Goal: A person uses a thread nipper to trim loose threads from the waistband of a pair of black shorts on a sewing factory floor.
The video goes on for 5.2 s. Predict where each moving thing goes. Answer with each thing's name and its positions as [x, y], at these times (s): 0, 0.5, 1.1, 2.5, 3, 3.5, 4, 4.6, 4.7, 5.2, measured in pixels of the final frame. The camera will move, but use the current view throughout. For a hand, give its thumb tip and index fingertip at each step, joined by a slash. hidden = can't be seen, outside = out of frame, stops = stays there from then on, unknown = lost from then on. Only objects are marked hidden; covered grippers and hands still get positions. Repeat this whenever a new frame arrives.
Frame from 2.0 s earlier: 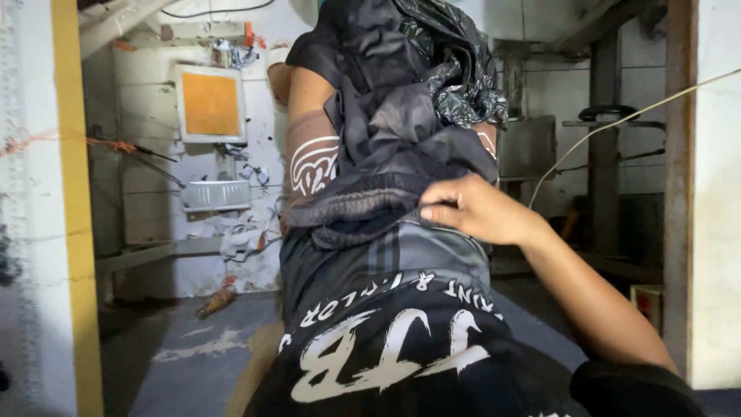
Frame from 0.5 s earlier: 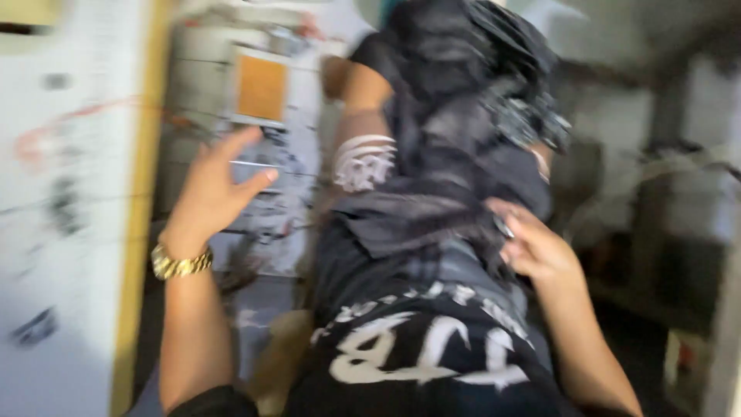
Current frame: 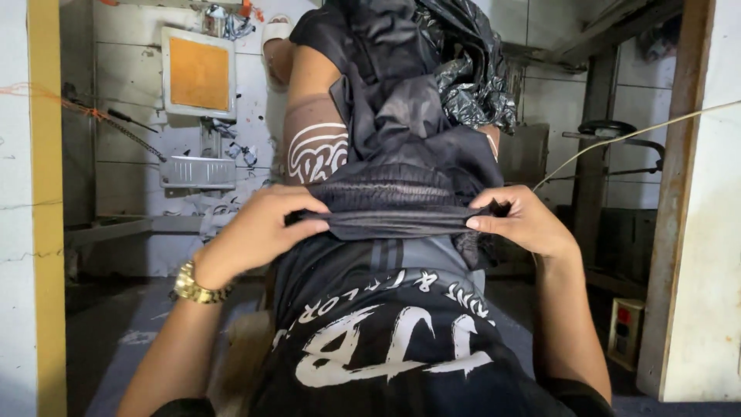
black shorts: [399, 145] [406, 139] [399, 147] [415, 156] [409, 157] [415, 159] [406, 154] [412, 151] [405, 141] outside
black thread nipper: [496, 210] hidden hidden hidden hidden hidden [670, 212] hidden hidden hidden
left hand: [326, 221]/[331, 213] [337, 214]/[344, 168] [349, 191]/[366, 188] [357, 197]/[362, 146] [345, 187]/[354, 155] [373, 206]/[381, 180] [352, 197]/[362, 175] [301, 214]/[301, 186] [271, 171]/[272, 146] outside
right hand: [469, 224]/[469, 210] [438, 228]/[436, 224] [436, 211]/[436, 187] [375, 222]/[372, 223] [576, 200]/[563, 221] [392, 250]/[387, 234] outside [462, 263]/[457, 197] [461, 262]/[461, 204] outside

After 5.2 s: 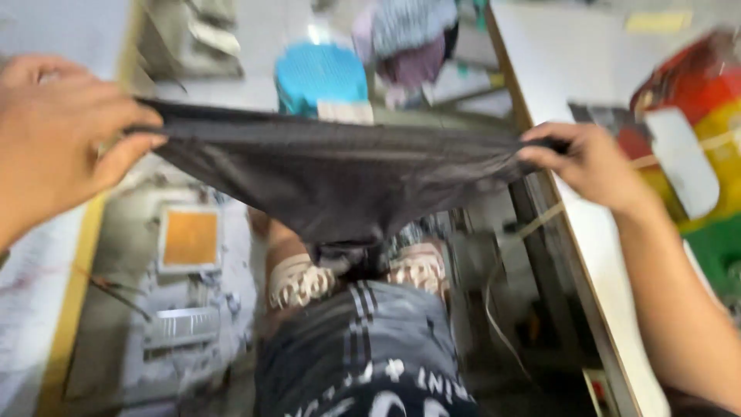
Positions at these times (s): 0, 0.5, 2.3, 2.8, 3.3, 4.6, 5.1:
black shorts: [347, 174] [322, 42] [344, 144] [342, 201] [341, 216] [343, 236] [348, 241]
left hand: [164, 137]/[153, 125] outside unknown
right hand: [524, 158]/[522, 144] outside unknown

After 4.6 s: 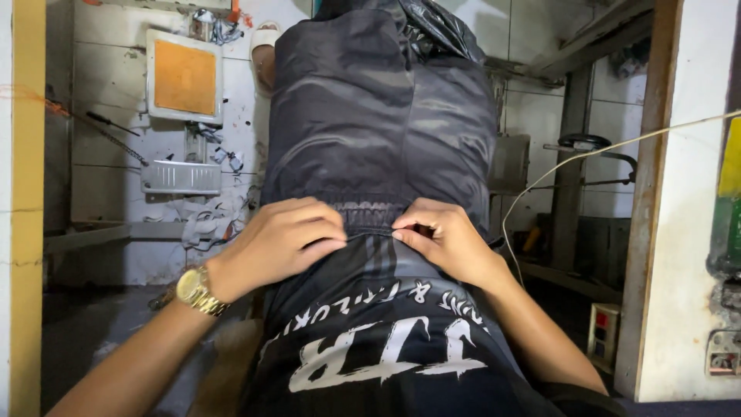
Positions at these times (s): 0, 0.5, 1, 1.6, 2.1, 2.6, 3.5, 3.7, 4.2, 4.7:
black shorts: [382, 127] [387, 134] [394, 131] [416, 136] [405, 133] [405, 136] [405, 137] [416, 132] stops
black thread nipper: hidden hidden hidden [514, 215] [450, 219] [429, 235] [435, 226] [455, 218] [427, 210] [417, 201]
left hand: [345, 241]/[343, 243] [390, 230]/[385, 234] [408, 237]/[408, 226] [405, 246]/[397, 246] [397, 228]/[395, 225] [397, 222]/[393, 220] [382, 202]/[384, 198] [389, 207]/[390, 197] [425, 220]/[419, 215] [413, 207]/[405, 201]
right hand: [395, 234]/[392, 229] [456, 251]/[460, 252] outside [494, 222]/[490, 194] [430, 224]/[443, 211] [421, 247]/[419, 231] [410, 239]/[416, 218] [428, 212]/[420, 205] [432, 192]/[417, 189] [421, 206]/[414, 186]

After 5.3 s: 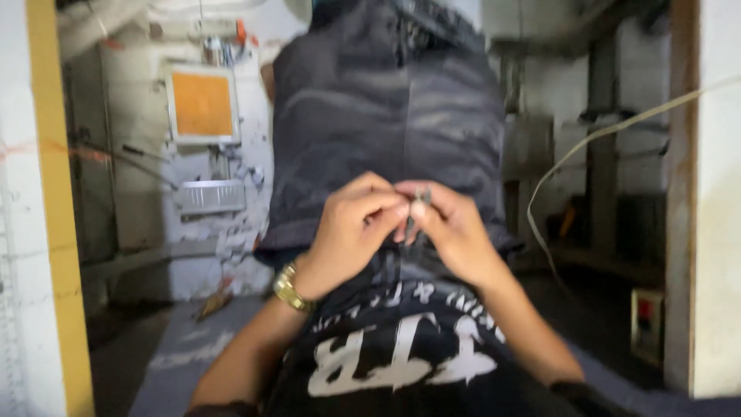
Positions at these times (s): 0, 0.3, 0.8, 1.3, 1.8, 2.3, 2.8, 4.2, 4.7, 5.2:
black shorts: [388, 133] [388, 133] [391, 149] [383, 147] [383, 148] [385, 142] [384, 150] [392, 150] stops
black thread nipper: [417, 212] [464, 214] [417, 229] [430, 217] [430, 220] [438, 213] [457, 232] [440, 224] [445, 224] [446, 219]
left hand: [406, 208]/[406, 209] [346, 227]/[356, 218] [408, 244]/[402, 244] [299, 239]/[317, 218] [289, 241]/[291, 247] [243, 224]/[255, 207] [253, 275]/[249, 279] [277, 238]/[275, 236] [212, 204]/[222, 211] [242, 304]/[223, 316]
right hand: [413, 205]/[401, 204] [460, 181]/[443, 196] [421, 218]/[410, 211] [406, 243]/[407, 219] [404, 243]/[407, 221] [418, 220]/[413, 222] [446, 199]/[430, 207] [426, 198]/[414, 205] stops

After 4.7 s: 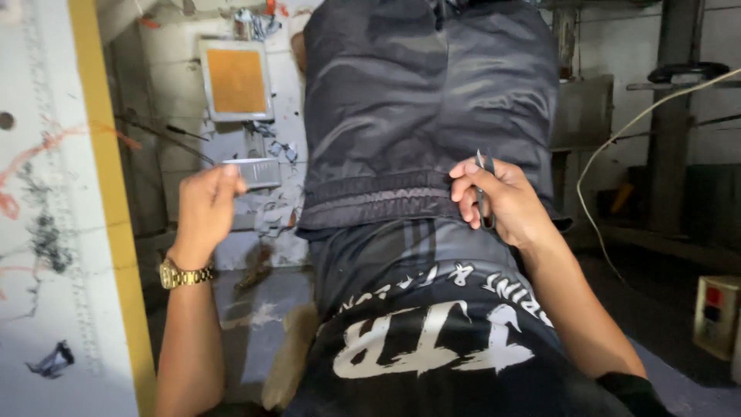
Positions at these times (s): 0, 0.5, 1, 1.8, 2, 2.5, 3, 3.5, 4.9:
black shorts: [428, 116] [428, 116] [422, 121] [410, 126] [410, 133] [411, 127] [409, 124] [411, 127] [403, 131]
black thread nipper: [484, 193] [485, 188] [479, 210] [547, 191] [498, 212] [513, 221] [517, 230] [521, 238] [641, 169]
left hand: [245, 172]/[255, 180] [277, 271]/[260, 281] [449, 258]/[446, 191] [442, 259]/[448, 202] [443, 259]/[448, 201] [443, 259]/[447, 201] [442, 258]/[445, 202] [446, 262]/[451, 203] [434, 238]/[442, 191]
right hand: [466, 164]/[453, 171] [463, 166]/[455, 175] [453, 219]/[453, 211] [515, 201]/[516, 202] [485, 216]/[480, 208] [489, 222]/[485, 216] [567, 314]/[568, 313] [505, 248]/[507, 241] [612, 152]/[603, 178]

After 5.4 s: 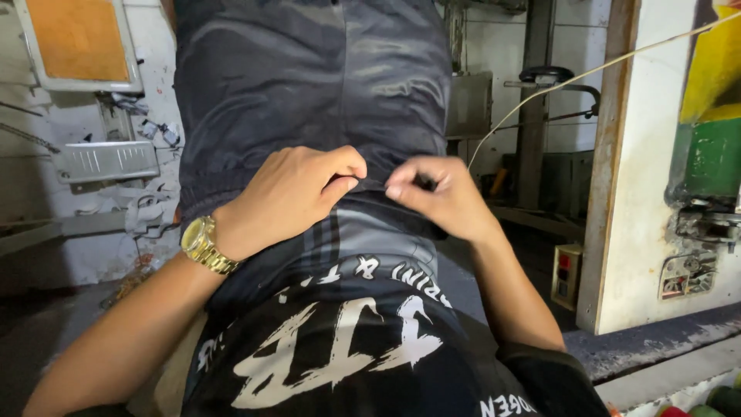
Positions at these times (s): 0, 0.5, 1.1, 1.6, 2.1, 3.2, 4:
black thread nipper: [424, 183] [418, 189] [410, 197] [403, 195] [368, 213] stops
left hand: [350, 182]/[357, 178] [347, 192]/[344, 205] [226, 209]/[220, 218] [241, 202]/[248, 194] [291, 208]/[298, 213] [322, 211]/[314, 208] [173, 160]/[206, 163]
right hand: [386, 189]/[389, 185] [451, 154]/[453, 165] [384, 206]/[378, 191] [374, 205]/[368, 189] [345, 216]/[328, 205] stops

